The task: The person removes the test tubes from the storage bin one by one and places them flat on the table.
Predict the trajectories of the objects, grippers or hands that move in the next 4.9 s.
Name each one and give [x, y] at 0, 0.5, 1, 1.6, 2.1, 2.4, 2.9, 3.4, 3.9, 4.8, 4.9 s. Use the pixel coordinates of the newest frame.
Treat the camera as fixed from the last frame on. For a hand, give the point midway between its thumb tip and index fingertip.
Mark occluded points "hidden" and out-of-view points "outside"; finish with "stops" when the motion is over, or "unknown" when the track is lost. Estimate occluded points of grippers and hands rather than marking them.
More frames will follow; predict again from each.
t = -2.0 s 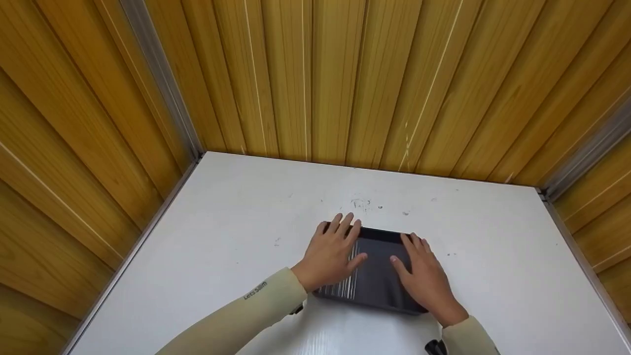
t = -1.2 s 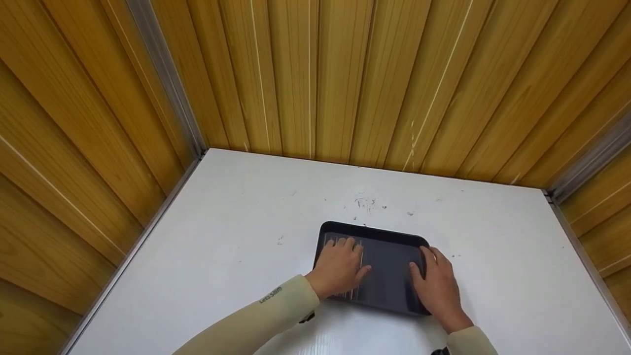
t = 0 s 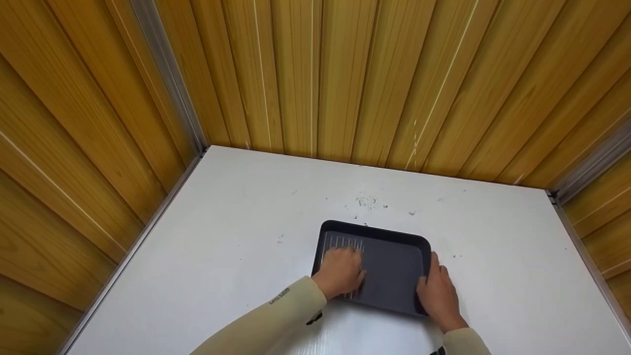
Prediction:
clear glass test tube: [358, 270] [358, 270] [364, 270] [366, 270] [366, 270] [363, 267] [353, 263] [341, 259] [329, 256] [312, 256] [311, 256]
left hand: [366, 268] [364, 273] [366, 275] [366, 275] [365, 274] [363, 272] [355, 268] [342, 264] [330, 262] [316, 260] [315, 260]

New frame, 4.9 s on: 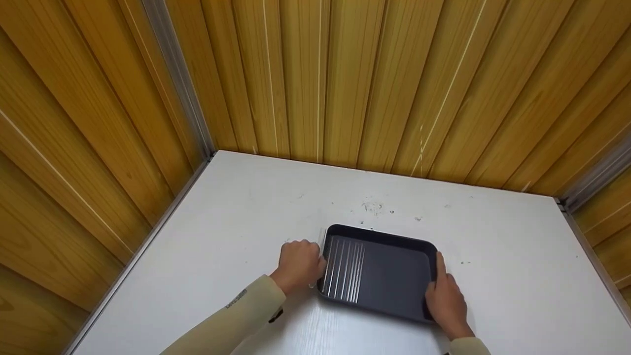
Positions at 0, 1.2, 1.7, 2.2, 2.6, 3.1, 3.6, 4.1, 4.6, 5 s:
left hand: [321, 264] [314, 266] [314, 266] [313, 266] [314, 263] [328, 261] [345, 268] [355, 273] [361, 278] [364, 281]

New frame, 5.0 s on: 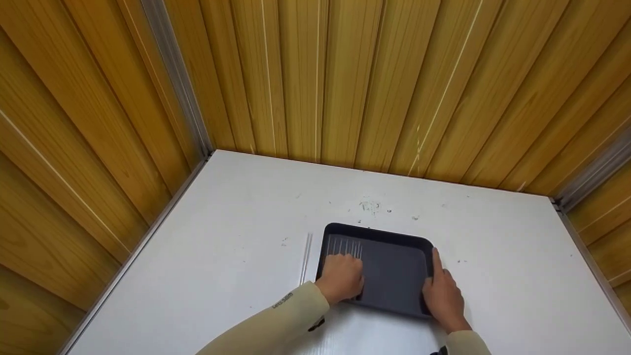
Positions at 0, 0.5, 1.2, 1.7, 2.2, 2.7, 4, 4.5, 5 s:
clear glass test tube: [359, 272] [361, 273] [363, 273] [362, 272] [357, 269] [351, 267] [335, 261] [326, 258] [315, 256]
left hand: [362, 279] [363, 281] [363, 282] [361, 280] [357, 278] [350, 275] [334, 269] [326, 267] [317, 265]

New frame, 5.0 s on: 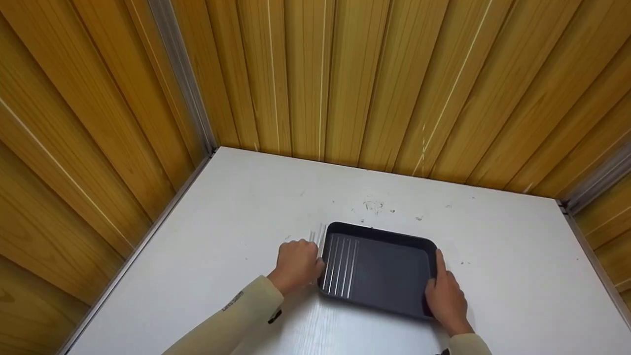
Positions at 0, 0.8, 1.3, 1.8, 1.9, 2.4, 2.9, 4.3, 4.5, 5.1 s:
clear glass test tube: [317, 255] [308, 254] [305, 256] [304, 257] [304, 257] [303, 257] stops
left hand: [319, 265] [309, 265] [307, 266] [305, 266] [305, 266] [307, 266] [307, 266] [315, 264] [318, 264] [324, 265]

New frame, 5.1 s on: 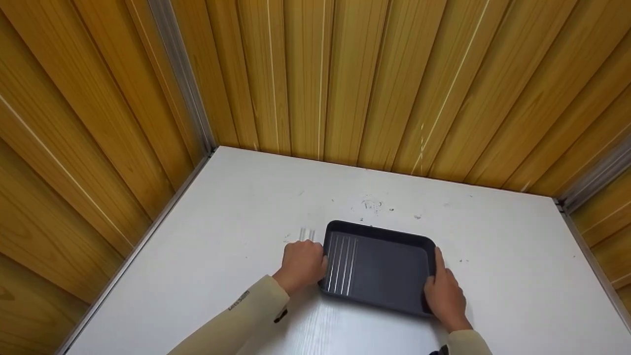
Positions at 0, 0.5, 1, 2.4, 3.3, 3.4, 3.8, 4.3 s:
left hand: [324, 263] [328, 263] [333, 266] [351, 274] [354, 275] [355, 276] [357, 278] [360, 279]

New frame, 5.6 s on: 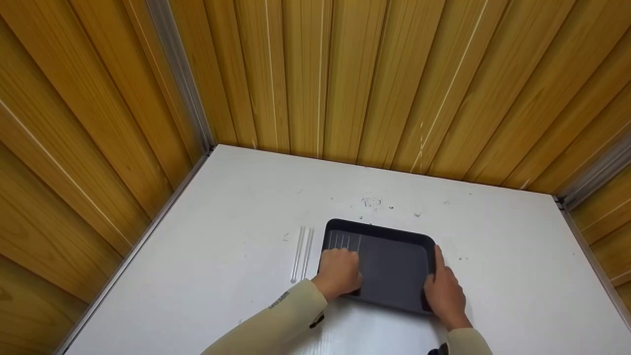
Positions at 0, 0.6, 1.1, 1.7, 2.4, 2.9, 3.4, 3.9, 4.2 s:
clear glass test tube: [355, 264] [352, 262] [345, 260] [335, 257] [323, 255] [314, 254] [306, 254] stops
left hand: [356, 274] [353, 272] [346, 270] [337, 267] [325, 266] [316, 265] [310, 264] stops

